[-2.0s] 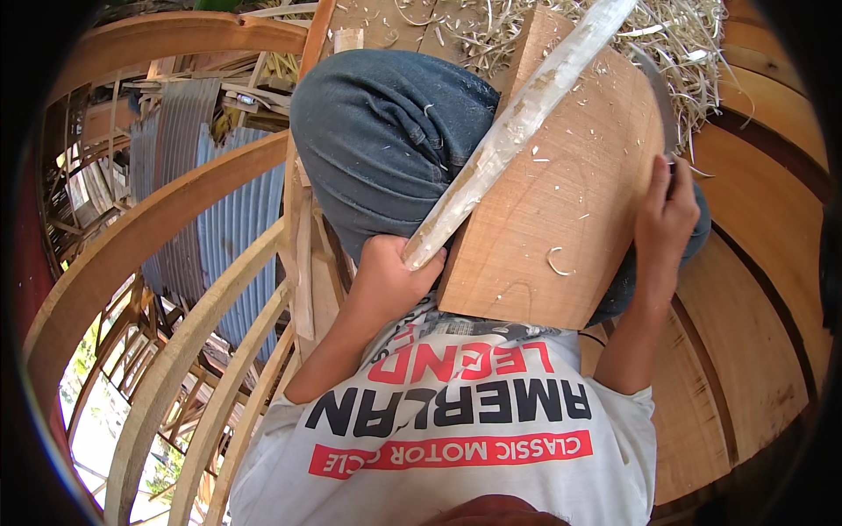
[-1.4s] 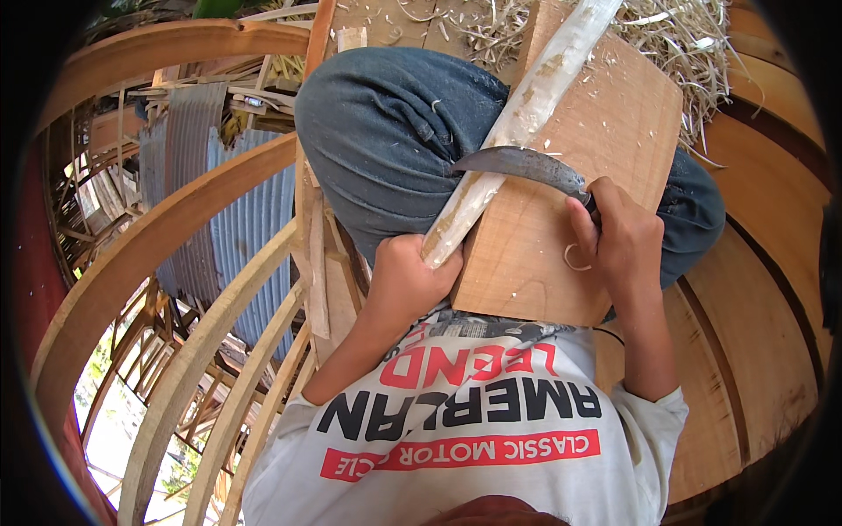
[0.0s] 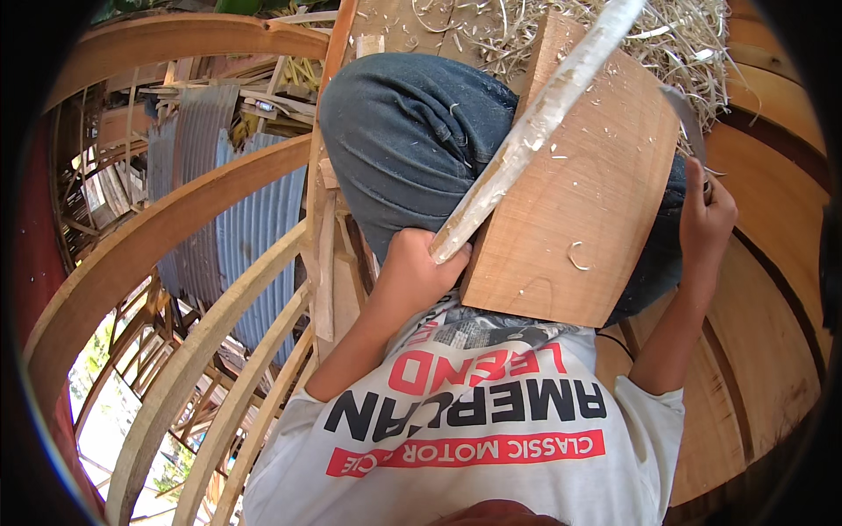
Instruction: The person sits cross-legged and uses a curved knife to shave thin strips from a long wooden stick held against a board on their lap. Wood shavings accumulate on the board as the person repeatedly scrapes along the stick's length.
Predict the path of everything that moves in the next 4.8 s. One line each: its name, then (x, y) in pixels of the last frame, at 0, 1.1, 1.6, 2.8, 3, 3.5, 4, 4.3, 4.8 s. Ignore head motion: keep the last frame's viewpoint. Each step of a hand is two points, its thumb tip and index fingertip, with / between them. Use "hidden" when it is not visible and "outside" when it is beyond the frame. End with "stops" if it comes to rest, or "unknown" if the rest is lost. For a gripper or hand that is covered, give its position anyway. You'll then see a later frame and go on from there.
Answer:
long pale wooden stick: (559, 97) (620, 79) (626, 81) (603, 111) (597, 123) (588, 133) (592, 135) (593, 138) (594, 146)
curved knife: (689, 129) (560, 240) (593, 193) (535, 222) (621, 161) (592, 203) (577, 201) (594, 184) (612, 200)
left hand: (462, 250)/(446, 260) (497, 346)/(484, 314) (487, 342)/(473, 323) (467, 285)/(443, 273) (466, 292)/(442, 282) (475, 291)/(469, 268) (478, 293)/(461, 274) (484, 298)/(459, 288) (471, 314)/(451, 297)
right hand: (688, 156)/(694, 195) (576, 268)/(617, 273) (591, 225)/(644, 236) (558, 249)/(596, 264) (624, 200)/(646, 232) (604, 226)/(644, 252) (589, 228)/(628, 256) (605, 220)/(640, 250) (630, 232)/(652, 255)

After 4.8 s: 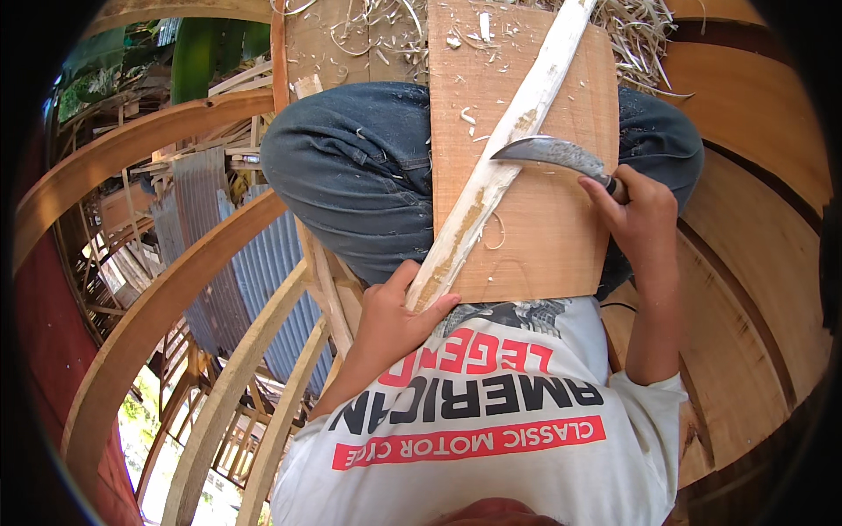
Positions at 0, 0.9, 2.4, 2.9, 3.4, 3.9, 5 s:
long pale wooden stick: (529, 108) (536, 102) (534, 118) (541, 121) (523, 128) (511, 123) (516, 132)
curved knife: (563, 154) (540, 127) (527, 175) (595, 83) (619, 134) (509, 203) (517, 193)
left hand: (454, 299)/(433, 287) (430, 313)/(415, 300) (442, 319)/(424, 300) (447, 323)/(428, 305) (407, 334)/(394, 301) (414, 326)/(393, 293) (426, 333)/(419, 302)
right hand: (589, 179)/(624, 196) (562, 154)/(601, 182) (541, 194)/(594, 205) (604, 105)/(642, 140) (624, 158)/(654, 198) (528, 223)/(583, 228) (534, 211)/(593, 213)

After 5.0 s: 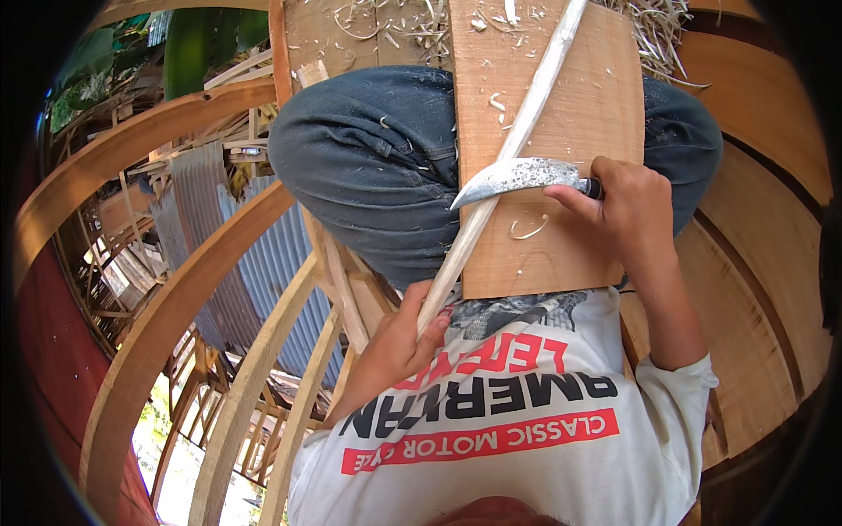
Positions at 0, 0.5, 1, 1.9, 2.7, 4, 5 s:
long pale wooden stick: (529, 113) (532, 117) (520, 109) (562, 53) (586, 28) (574, 0) outside
curved knife: (533, 174) (588, 68) (574, 60) (552, 95) (582, 46) (602, 18) (565, 39)
left hand: (445, 317)/(437, 285) (451, 314)/(443, 283) (450, 302)/(442, 279) (425, 274)/(417, 266) (428, 249)/(420, 246) (426, 247)/(415, 251) (426, 245)/(415, 251)
right hand: (550, 191)/(607, 192) (594, 90)/(646, 124) (582, 87)/(628, 124) (591, 157)/(579, 139) (607, 124)/(600, 98) (615, 107)/(602, 79) (599, 110)/(583, 86)

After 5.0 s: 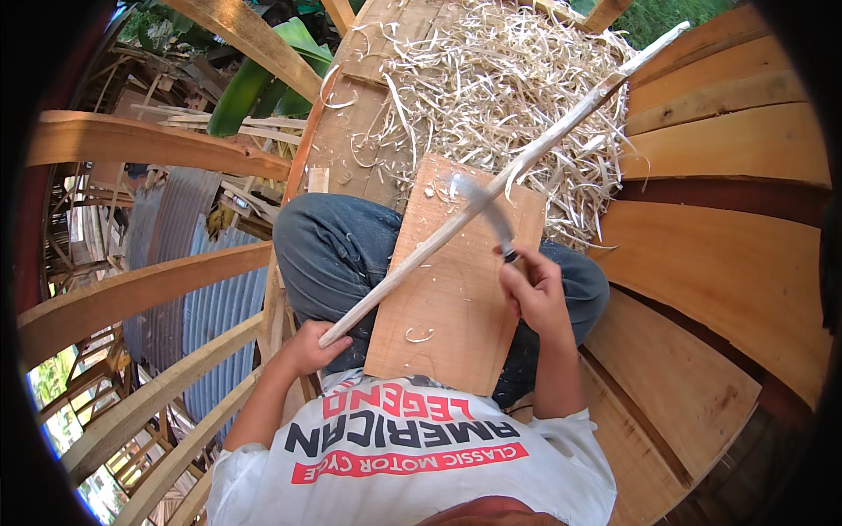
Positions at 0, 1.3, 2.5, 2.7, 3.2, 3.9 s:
long pale wooden stick: (516, 171) (514, 177) (506, 173) (503, 171) (495, 166) (481, 168)
curved knife: (492, 214) (509, 194) (557, 156) (546, 159) (597, 170) (490, 182)
right hand: (501, 271)/(496, 251) (520, 253)/(512, 236) (539, 225)/(532, 207) (553, 214)/(551, 194) (575, 214)/(579, 207) (503, 201)/(538, 217)

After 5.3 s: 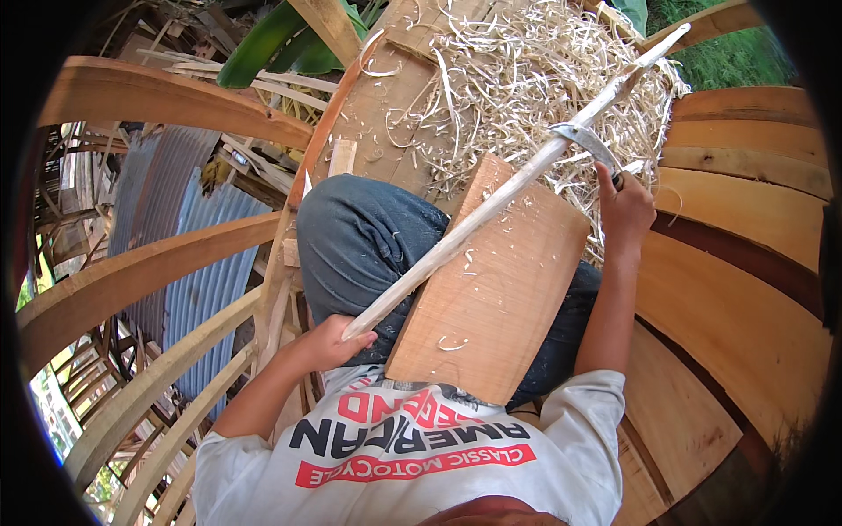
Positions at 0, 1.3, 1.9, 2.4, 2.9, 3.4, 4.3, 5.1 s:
long pale wooden stick: (520, 181) (555, 176) (530, 176) (495, 151) (551, 165) (527, 143) (541, 123) (534, 113)
curved knife: (595, 146) (685, 167) (565, 186) (557, 118) (678, 123) (585, 114) (644, 122) (545, 147)
left hand: (375, 337)/(367, 347) (367, 334)/(364, 342) (371, 335)/(360, 335) (379, 333)/(368, 337) (376, 336)/(365, 337) (373, 332)/(361, 334) (374, 328)/(359, 328) (368, 342)/(350, 333)
right hand: (588, 168)/(614, 194) (677, 184)/(659, 209) (571, 207)/(588, 233) (565, 136)/(600, 166) (672, 122)/(675, 157) (596, 140)/(612, 168) (619, 148)/(613, 164) (535, 186)/(548, 190)

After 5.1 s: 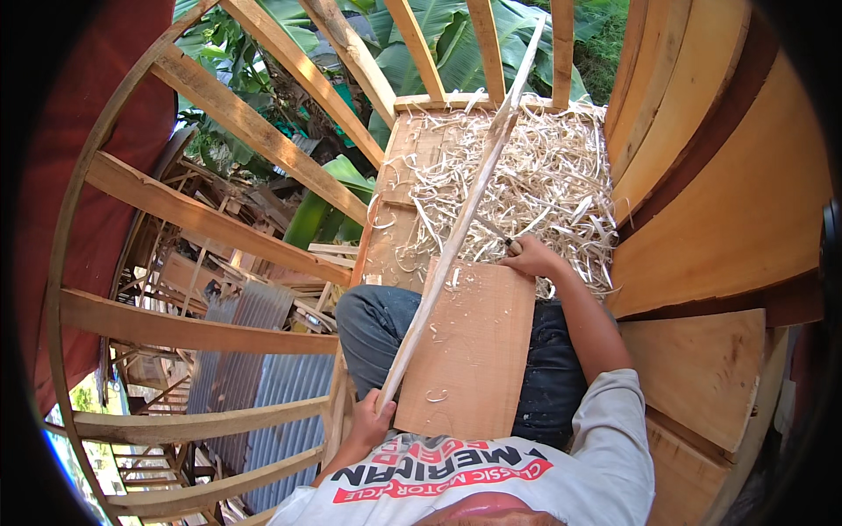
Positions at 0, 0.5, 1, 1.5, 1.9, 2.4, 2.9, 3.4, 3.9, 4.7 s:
long pale wooden stick: (468, 210) (484, 227) (496, 249) (495, 249) (498, 247) (490, 244) (475, 242) (491, 236) (479, 235) (498, 241)
curved knife: (496, 230) (558, 183) (506, 245) (527, 209) (562, 183) (510, 242) (498, 219) (562, 172) (498, 222) (567, 168)
right hand: (501, 262)/(516, 261) (548, 204)/(551, 220) (515, 252)/(541, 260) (527, 228)/(555, 242) (560, 200)/(581, 225) (514, 251)/(547, 257) (504, 230)/(539, 240) (560, 194)/(573, 224) (504, 235)/(537, 246) (564, 190)/(570, 226)

